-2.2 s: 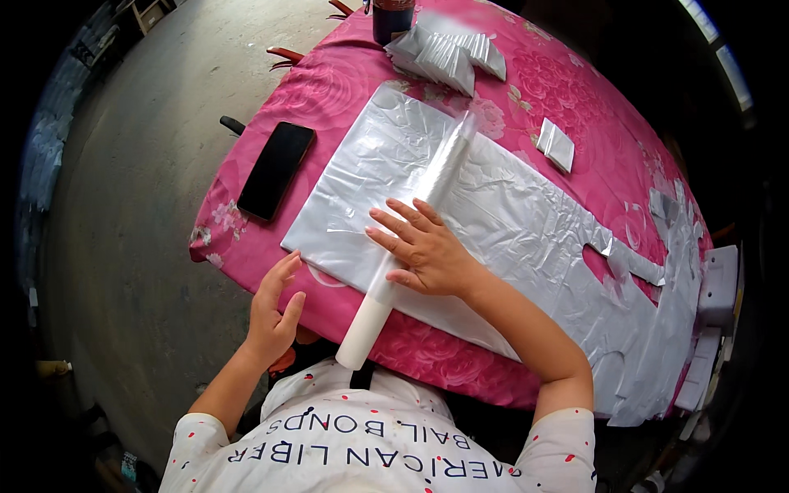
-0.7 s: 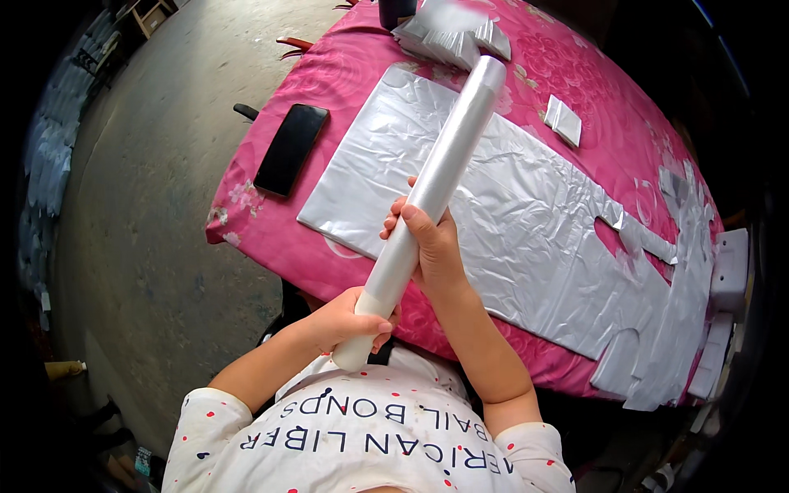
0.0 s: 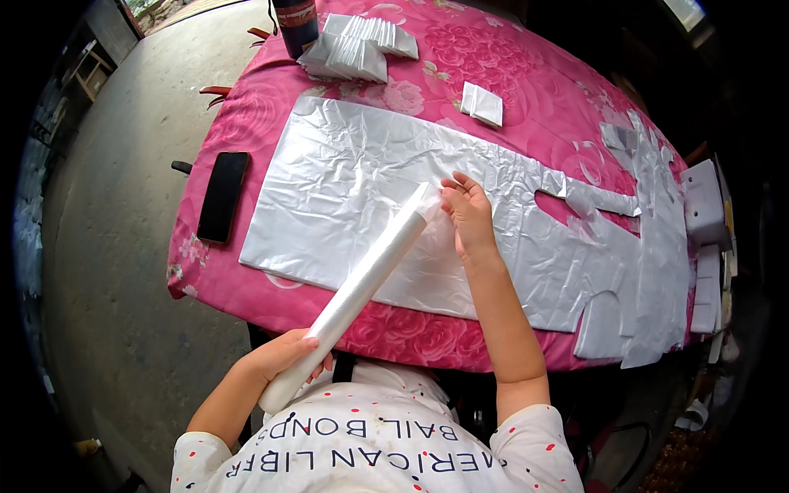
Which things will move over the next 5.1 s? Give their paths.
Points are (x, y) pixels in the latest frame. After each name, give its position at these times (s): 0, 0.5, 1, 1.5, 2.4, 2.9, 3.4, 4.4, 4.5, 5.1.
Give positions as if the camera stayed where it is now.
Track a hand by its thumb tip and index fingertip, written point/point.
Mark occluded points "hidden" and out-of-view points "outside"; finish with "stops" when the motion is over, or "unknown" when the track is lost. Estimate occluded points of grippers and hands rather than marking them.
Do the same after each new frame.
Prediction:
white plastic pipe: (357, 290) (347, 298) (352, 318) (367, 332) (399, 266) (488, 231) (427, 180) (429, 163) stops
translucent white plastic bag: (380, 259) (367, 269) (415, 249) (438, 231) (423, 222) (416, 237) (416, 237) (406, 266) (406, 266) (417, 226)
left hand: (320, 341)/(331, 348) (318, 362)/(330, 353) (315, 375)/(319, 361) (314, 350)/(323, 315) (401, 358)/(416, 310) (399, 353)/(419, 302) (408, 367)/(424, 326) (377, 311)/(402, 268) (379, 307)/(403, 266) (415, 297)/(408, 241)
right hand: (446, 189)/(453, 174) (419, 196)/(416, 200) (476, 176)/(477, 181) (508, 167)/(508, 168) (412, 291)/(407, 253) (502, 263)/(508, 227) (447, 193)/(435, 165) (418, 285)/(409, 269) (422, 284)/(413, 268) (423, 253)/(429, 251)

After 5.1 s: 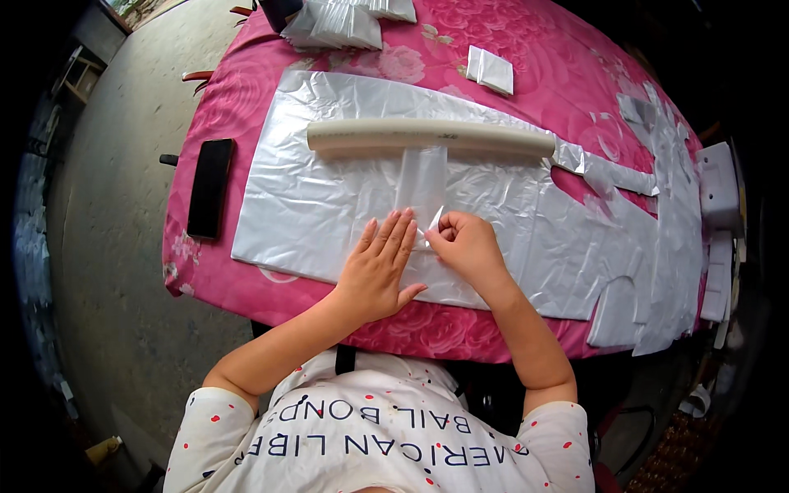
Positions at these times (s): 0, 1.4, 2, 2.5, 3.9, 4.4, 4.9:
translucent white plastic bag: (420, 210) (422, 242) (420, 232) (427, 236) hidden (469, 96) (505, 76)
left hand: (421, 285)/(412, 223) (397, 266)/(397, 226) (406, 257)/(405, 209) (443, 281)/(422, 208) (308, 344)/(313, 347) (341, 348)/(349, 313) (338, 337)/(346, 310)
right hand: (429, 236)/(436, 233) (440, 253)/(439, 256) (436, 233)/(446, 254) (438, 235)/(444, 254) (303, 352)/(277, 325) (488, 101)/(483, 101) (498, 112)/(506, 103)

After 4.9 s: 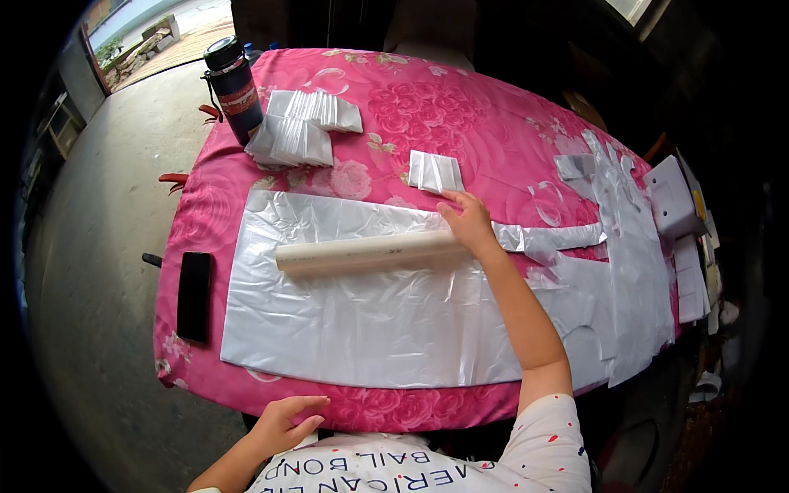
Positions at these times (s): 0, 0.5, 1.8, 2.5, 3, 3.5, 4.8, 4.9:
white plastic pipe: (380, 250) (425, 314) (473, 323) (470, 324) (470, 324) (469, 332) stops
translucent white plastic bag: (404, 302) (404, 302) (463, 306) (429, 307) (433, 307) (426, 303) (434, 287) (429, 283)
left hand: (323, 422)/(326, 400) (423, 391)/(421, 340) (477, 372)/(486, 321) (304, 317)/(305, 312) (293, 310)/(293, 304) (287, 277)/(280, 259) (446, 343)/(450, 309) unknown
right hand: (441, 210)/(449, 197) (455, 370)/(463, 343) (563, 340)/(572, 340) (490, 368)/(509, 345) (550, 349)/(561, 347) (450, 417)/(465, 414) (557, 229)/(551, 217) (593, 229)/(585, 218)

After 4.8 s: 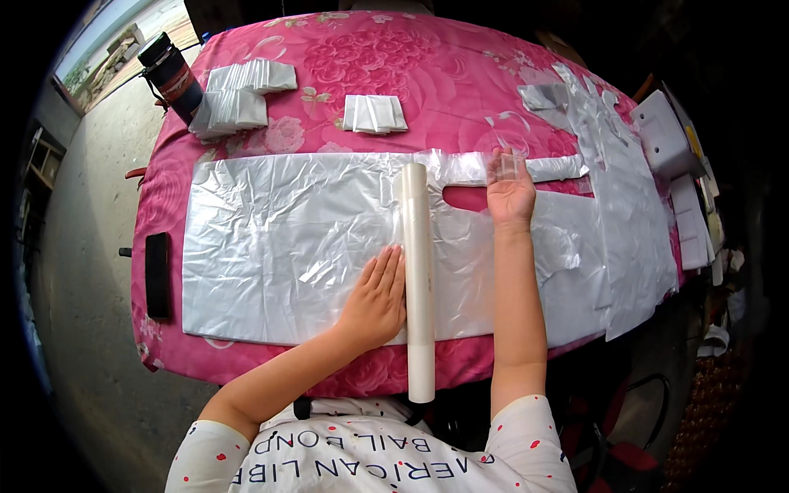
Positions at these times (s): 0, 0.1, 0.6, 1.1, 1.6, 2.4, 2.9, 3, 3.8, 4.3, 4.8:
white plastic pipe: (419, 281) (419, 281) (419, 281) (419, 281) (419, 281) (419, 281) (419, 281) (419, 281) (419, 283) (339, 282) (299, 284)
translucent white plastic bag: (388, 234) (391, 232) (387, 231) (387, 231) (384, 234) (386, 233) (376, 232) (376, 232) (412, 236) (345, 245) (305, 239)
right hand: (526, 161)/(518, 150) (570, 160)/(561, 149) (617, 92)/(610, 82) (566, 157)/(582, 134) (630, 168)/(621, 170) (559, 159)/(549, 144) (240, 241)/(246, 205) (231, 263)/(235, 222) (425, 310)/(423, 270) (294, 321)/(279, 284) (292, 326)/(272, 277)

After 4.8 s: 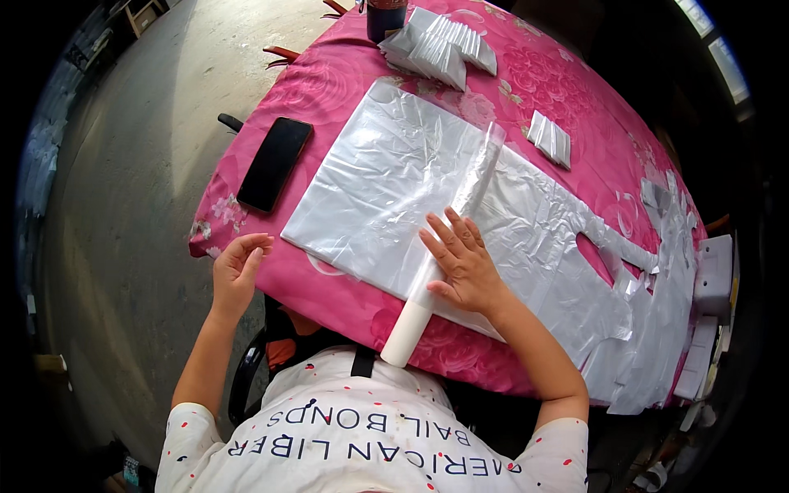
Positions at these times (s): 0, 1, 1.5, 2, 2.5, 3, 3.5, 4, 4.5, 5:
white plastic pipe: (445, 249) (342, 211) (413, 238) (388, 283) (381, 291) (379, 325) (437, 278) (453, 269) (568, 243) (481, 215)
translucent white plastic bag: (462, 212) (355, 178) (433, 209) (430, 255) (422, 263) (499, 253) (462, 253) (490, 237) (483, 252) (483, 252)
left hand: (260, 250)/(267, 236) (293, 324)/(333, 306) (366, 349)/(381, 335) (342, 328)/(346, 340) (342, 344)/(344, 342) (307, 370)/(316, 361) (411, 283)/(427, 251) (429, 364)/(452, 310) (429, 372)/(457, 323) (417, 379)/(449, 340)
right hand: (419, 285)/(418, 230) (341, 169)/(357, 147) (415, 210)/(418, 186) (478, 197)/(487, 190) (466, 211)/(465, 221) (563, 209)/(561, 218) (522, 189)/(522, 196) (491, 248)/(501, 216) (558, 264)/(572, 235) (493, 236)/(490, 206)

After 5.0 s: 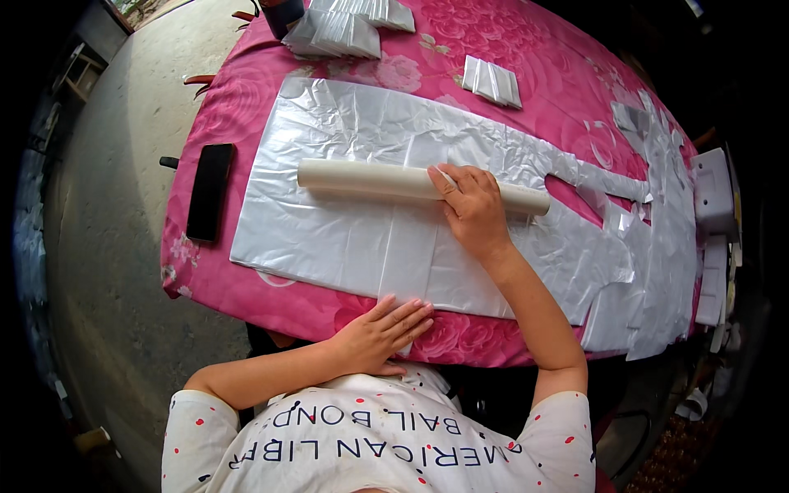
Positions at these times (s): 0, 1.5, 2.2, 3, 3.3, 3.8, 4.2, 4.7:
white plastic pipe: (425, 184) (433, 159) stops
translucent white plastic bag: (411, 240) (410, 225) (423, 220) (414, 258) (407, 242) (417, 243) (401, 248) hidden
left hand: (405, 368)/(427, 323) (397, 277)/(389, 222) (397, 264)/(413, 233) (400, 286)/(399, 242) (394, 256)/(372, 210) (439, 284)/(416, 216) (440, 288)/(415, 213) (316, 349)/(324, 355)
right hand: (447, 203)/(432, 172) (430, 247)/(432, 247) (445, 251)/(429, 218) (435, 268)/(432, 265) (427, 245)/(438, 262) (430, 245)/(437, 262) (447, 270)/(458, 267) (330, 289)/(338, 240)

